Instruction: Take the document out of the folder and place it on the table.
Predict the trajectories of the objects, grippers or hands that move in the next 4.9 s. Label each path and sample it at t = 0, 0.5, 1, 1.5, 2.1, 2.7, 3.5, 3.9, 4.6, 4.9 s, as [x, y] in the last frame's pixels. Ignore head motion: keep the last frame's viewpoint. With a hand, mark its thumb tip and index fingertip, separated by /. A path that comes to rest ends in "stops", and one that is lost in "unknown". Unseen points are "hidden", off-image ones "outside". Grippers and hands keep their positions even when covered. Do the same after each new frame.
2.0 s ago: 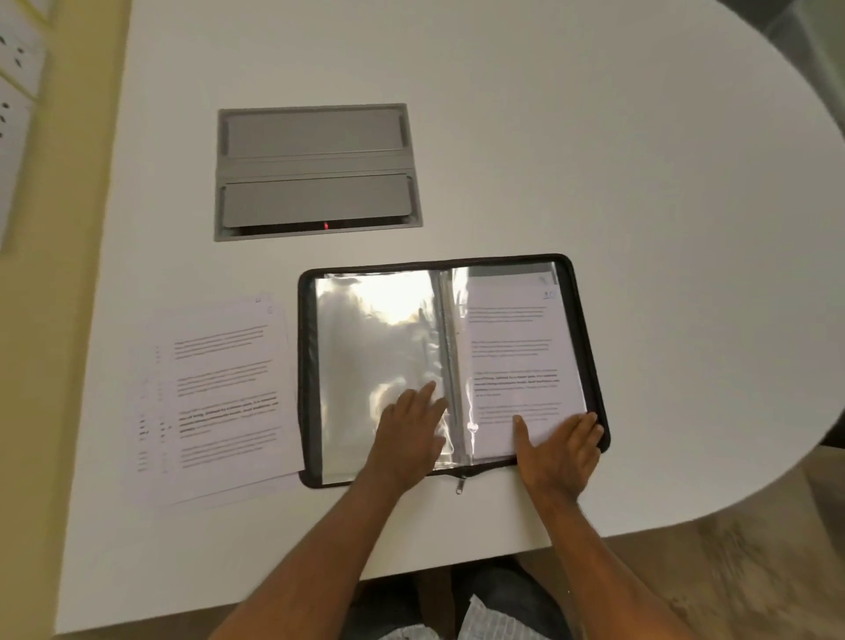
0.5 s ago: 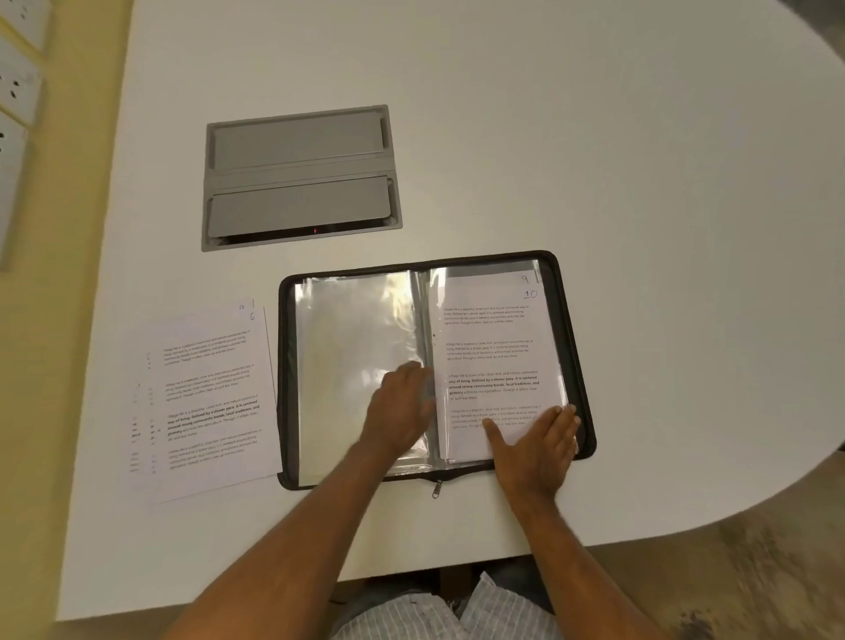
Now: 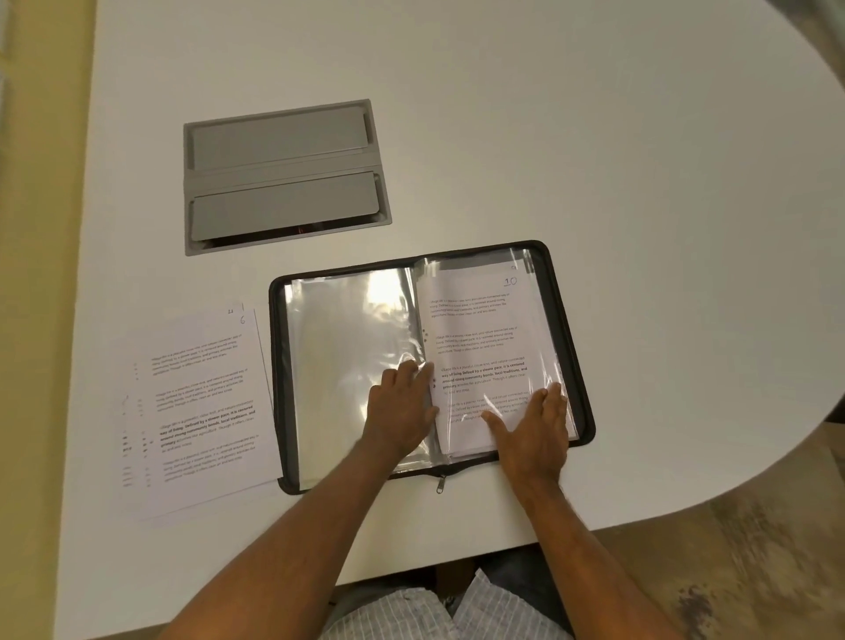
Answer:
printed sheet numbered 10: [491, 359] [478, 358] [487, 353] [491, 348] [491, 349] [492, 350] [495, 348] [494, 349] [478, 310] [476, 297]
left hand: [436, 408]/[425, 367] [427, 403]/[420, 372] [439, 281]/[426, 264] [456, 250]/[458, 238] [460, 263]/[457, 265] [462, 257]/[459, 257] [485, 271]/[481, 267] [485, 276]/[479, 279] [452, 228]/[456, 219] [454, 210]/[453, 213]
right hand: [485, 415]/[542, 392] [509, 370]/[536, 369] [531, 322]/[536, 314] [537, 320]/[538, 309] [536, 294]/[543, 300] [549, 298]/[548, 305] [549, 304]/[544, 304] [549, 303]/[546, 302] [549, 321]/[550, 316] [550, 325]/[547, 320]

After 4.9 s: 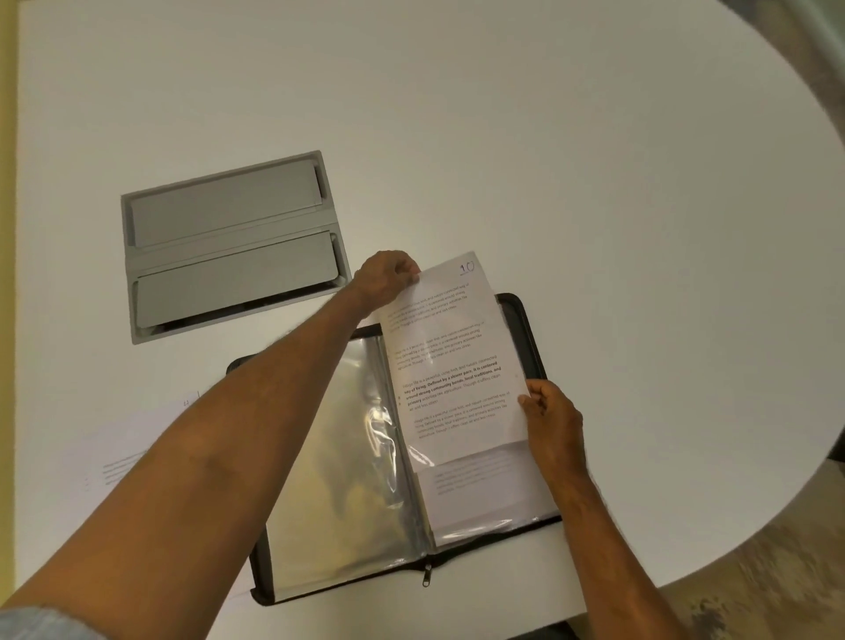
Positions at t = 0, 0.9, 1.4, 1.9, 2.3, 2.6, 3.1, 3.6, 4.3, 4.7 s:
printed sheet numbered 10: [449, 362] [425, 237] [380, 264] [304, 440] [225, 497] [158, 533] [142, 538] [139, 533] [149, 516] [149, 516]
left hand: [415, 278]/[414, 282] [376, 139]/[382, 144] [366, 178]/[377, 181] [228, 334]/[210, 297] [187, 557]/[186, 548] [133, 592]/[144, 595] [113, 595]/[75, 596] [215, 552]/[187, 528] [407, 507]/[402, 461] [333, 457]/[346, 442]
right hand: [527, 397]/[524, 390] [535, 407]/[524, 394] [489, 389]/[528, 354] [365, 430]/[364, 413] [273, 483]/[272, 469] [238, 518]/[237, 501] [317, 497]/[315, 474] [437, 482]/[491, 448] [480, 480]/[508, 454] [402, 503]/[409, 466]

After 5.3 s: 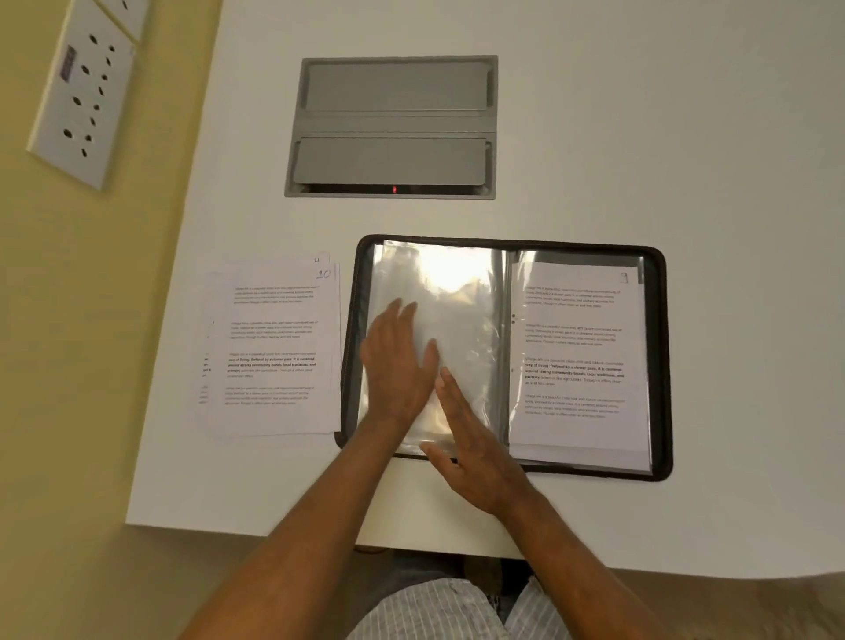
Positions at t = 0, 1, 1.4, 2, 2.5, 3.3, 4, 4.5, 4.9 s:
printed sheet numbered 9: [581, 363] [571, 359] [561, 360] [580, 354] [585, 353] [583, 353] [581, 354] [583, 352] [577, 296]
left hand: [437, 339]/[419, 308] [495, 418]/[488, 371] [525, 387]/[510, 354] [549, 276]/[537, 251] [561, 257]/[553, 250] [568, 258]/[562, 245] [579, 268]/[567, 270] [579, 274]/[576, 274] [576, 215]/[580, 221]
right hand: [426, 438]/[447, 376] [548, 412]/[634, 405] [570, 397]/[637, 395] [629, 331]/[627, 330] [647, 339]/[644, 335] [651, 323]/[648, 326] [656, 328]/[649, 327] [656, 327]/[650, 326] [660, 338]/[648, 336]

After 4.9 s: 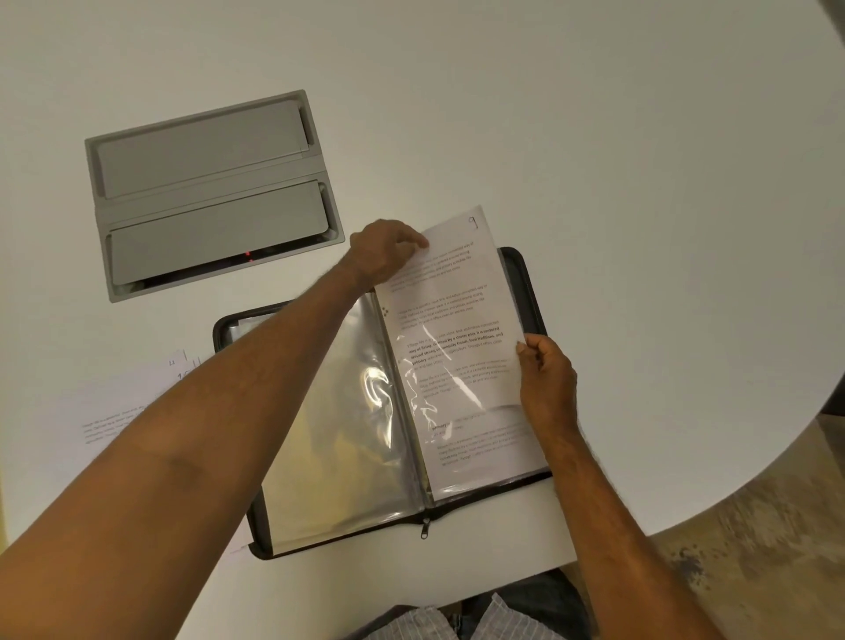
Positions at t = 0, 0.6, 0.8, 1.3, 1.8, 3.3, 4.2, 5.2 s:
printed sheet numbered 9: [450, 318] [441, 258] [442, 234] [410, 163] [273, 384] [130, 493] [146, 481] [146, 481]
left hand: [419, 245]/[426, 247] [405, 173]/[409, 180] [403, 139]/[410, 150] [366, 72]/[382, 87] [250, 240]/[265, 244] [186, 505]/[161, 487] [419, 418]/[407, 376] [406, 434]/[399, 384]
right hand: [528, 345]/[520, 342] [529, 354]/[520, 340] [529, 355]/[518, 344] [509, 337]/[533, 312] [373, 361]/[376, 330] [379, 413]/[375, 395] [472, 425]/[518, 394] [463, 446]/[517, 412]

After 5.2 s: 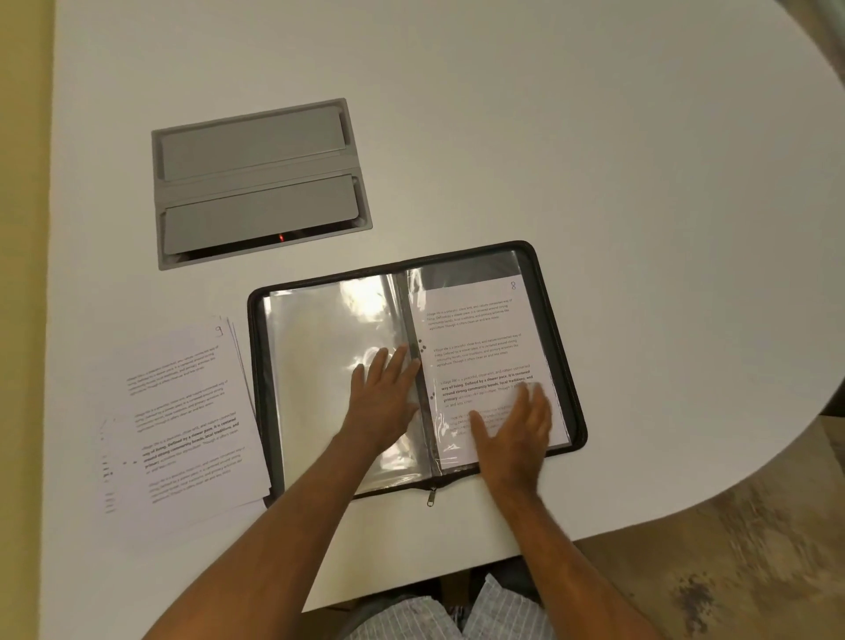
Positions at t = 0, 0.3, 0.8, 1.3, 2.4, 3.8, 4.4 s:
printed sheet numbered 8: [490, 369] [490, 369] [482, 371] [486, 363] [483, 360] [475, 318] [463, 240]
left hand: [419, 402]/[415, 356] [416, 405]/[416, 359] [416, 398]/[414, 365] [438, 280]/[427, 258] [456, 267]/[445, 254] [449, 239]/[459, 243] [434, 153]/[440, 162]
right hand: [472, 416]/[524, 388] [474, 413]/[553, 390] [511, 359]/[554, 354] [535, 341]/[537, 357] [545, 331]/[542, 333] [545, 342]/[547, 340] [544, 349]/[539, 342]

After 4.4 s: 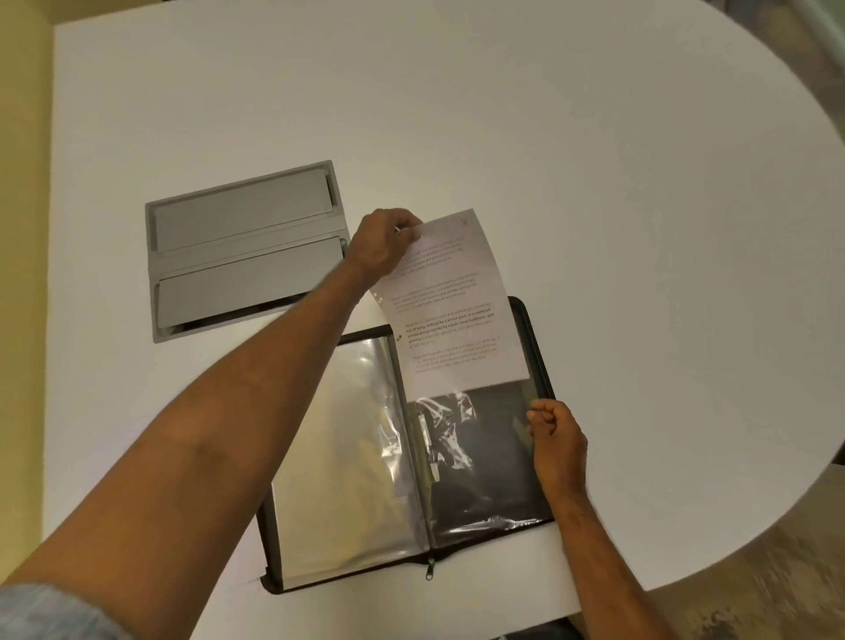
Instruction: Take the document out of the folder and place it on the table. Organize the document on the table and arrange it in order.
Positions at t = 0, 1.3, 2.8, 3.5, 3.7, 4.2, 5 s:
black zip folder with clear sleeves: [409, 441] [409, 441] [409, 441] [409, 441] [408, 441] [415, 431] [457, 441]
printed sheet numbered 8: [449, 309] [309, 388] [174, 506] [166, 510] stops
left hand: [414, 229]/[421, 237] [227, 315]/[244, 309] [105, 541]/[101, 532] [246, 492]/[235, 471] [274, 481]/[251, 459] [273, 458]/[237, 458] [285, 446]/[299, 458]
right hand: [537, 417]/[531, 409] [367, 407]/[363, 400] [221, 519]/[215, 491] [340, 477]/[340, 456] [399, 468]/[401, 448] [505, 443]/[540, 423] [608, 412]/[613, 416]

